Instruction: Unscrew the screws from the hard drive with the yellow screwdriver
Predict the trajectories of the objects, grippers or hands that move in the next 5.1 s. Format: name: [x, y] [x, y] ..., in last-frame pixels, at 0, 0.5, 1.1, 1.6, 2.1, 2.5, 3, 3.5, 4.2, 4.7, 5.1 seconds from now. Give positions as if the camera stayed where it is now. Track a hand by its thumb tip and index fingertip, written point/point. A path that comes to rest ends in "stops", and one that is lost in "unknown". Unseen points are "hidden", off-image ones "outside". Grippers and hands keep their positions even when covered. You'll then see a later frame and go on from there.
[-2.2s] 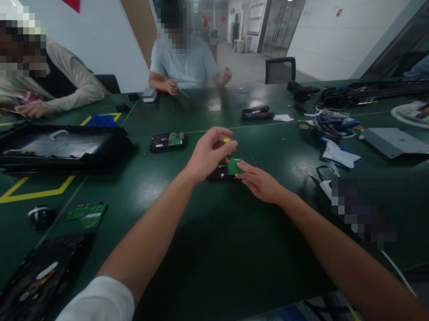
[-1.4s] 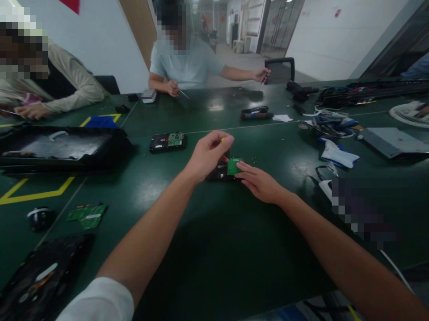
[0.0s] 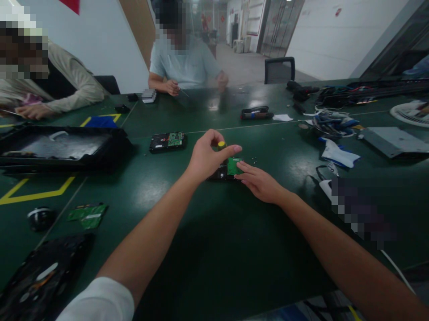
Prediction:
left hand: [239, 147]/[224, 145] [237, 144]/[231, 142] [236, 143]/[235, 138] [237, 144]/[235, 140] [234, 140]/[236, 135] [229, 135]/[233, 135] [230, 138]/[231, 135] [233, 140]/[235, 137] [231, 137]/[231, 132] [231, 139]/[232, 133] [236, 141]/[235, 140]

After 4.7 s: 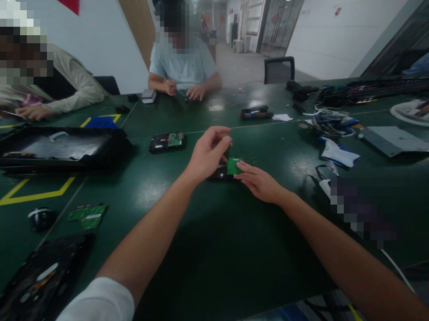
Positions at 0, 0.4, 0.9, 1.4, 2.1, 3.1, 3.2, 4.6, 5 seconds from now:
left hand: [230, 138]/[232, 132] [236, 141]/[235, 139] [235, 141]/[235, 142] [234, 140]/[235, 141] [235, 141]/[234, 142] [228, 136]/[233, 136] stops

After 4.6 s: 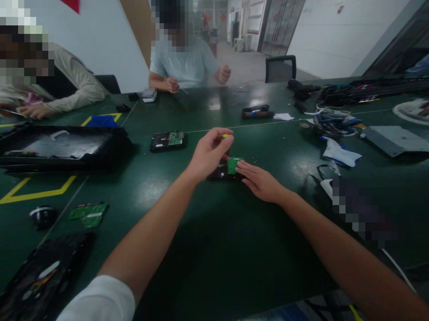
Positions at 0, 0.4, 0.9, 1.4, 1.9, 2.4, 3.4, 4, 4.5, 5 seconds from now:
yellow and black screwdriver: [226, 143] [227, 145] [228, 148] [229, 148] [229, 147] [227, 144] [226, 145] [231, 150] [227, 149] [242, 149]
left hand: [233, 138]/[233, 135] [231, 138]/[233, 133] [230, 137]/[235, 133] [233, 138]/[235, 133] [231, 135]/[235, 134] [235, 141]/[235, 137] [237, 138]/[237, 143] [236, 138]/[237, 138] [230, 134]/[233, 133] [243, 142]/[246, 140]

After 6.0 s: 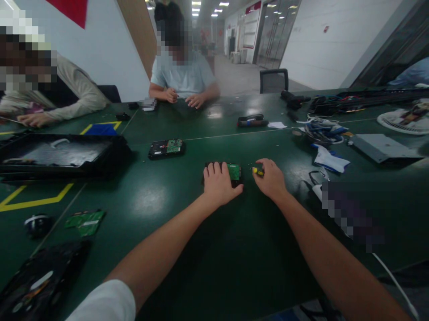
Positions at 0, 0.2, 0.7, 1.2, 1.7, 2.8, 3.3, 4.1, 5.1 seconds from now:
black hard drive with green circuit board: [225, 174] [225, 174] [219, 182] [218, 183] [227, 172] [223, 184] [217, 184] [220, 186] [235, 193]
left hand: [242, 184]/[225, 163] [238, 186]/[226, 160] [221, 204]/[225, 171] [225, 204]/[204, 173] [242, 173]/[215, 151] [231, 195]/[215, 170] [232, 201]/[233, 189] [209, 210]/[222, 198] [229, 207]/[228, 191]
right hand: [256, 170]/[256, 162] [252, 173]/[250, 165] [255, 176]/[250, 169] [256, 177]/[251, 172] [256, 176]/[252, 172] [255, 177]/[250, 170] [255, 175]/[251, 168] [255, 173]/[252, 166] [256, 172]/[254, 171]

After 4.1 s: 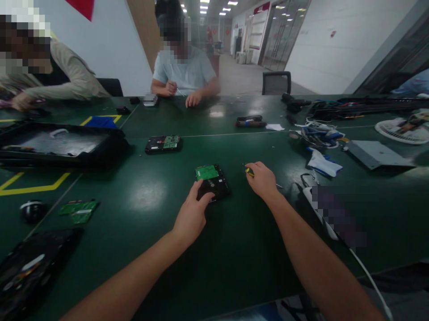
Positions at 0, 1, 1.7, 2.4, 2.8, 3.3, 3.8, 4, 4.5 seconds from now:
yellow and black screwdriver: [250, 171] [251, 172] [240, 174] [236, 178] [235, 178] [245, 171] [246, 160] [245, 162] [249, 157]
black hard drive with green circuit board: [212, 183] [224, 189] [221, 190] [222, 191] [222, 192] [222, 191] [225, 193] stops
left hand: [200, 206]/[213, 194] [219, 203]/[219, 188] [224, 184]/[225, 168] [223, 183]/[227, 174] stops
right hand: [248, 172]/[245, 166] [249, 172]/[248, 171] [235, 171]/[234, 172] [231, 176]/[229, 177] [231, 177]/[229, 177] [238, 169]/[237, 168] [242, 165]/[245, 151] [242, 166]/[244, 149] [244, 165]/[251, 146]

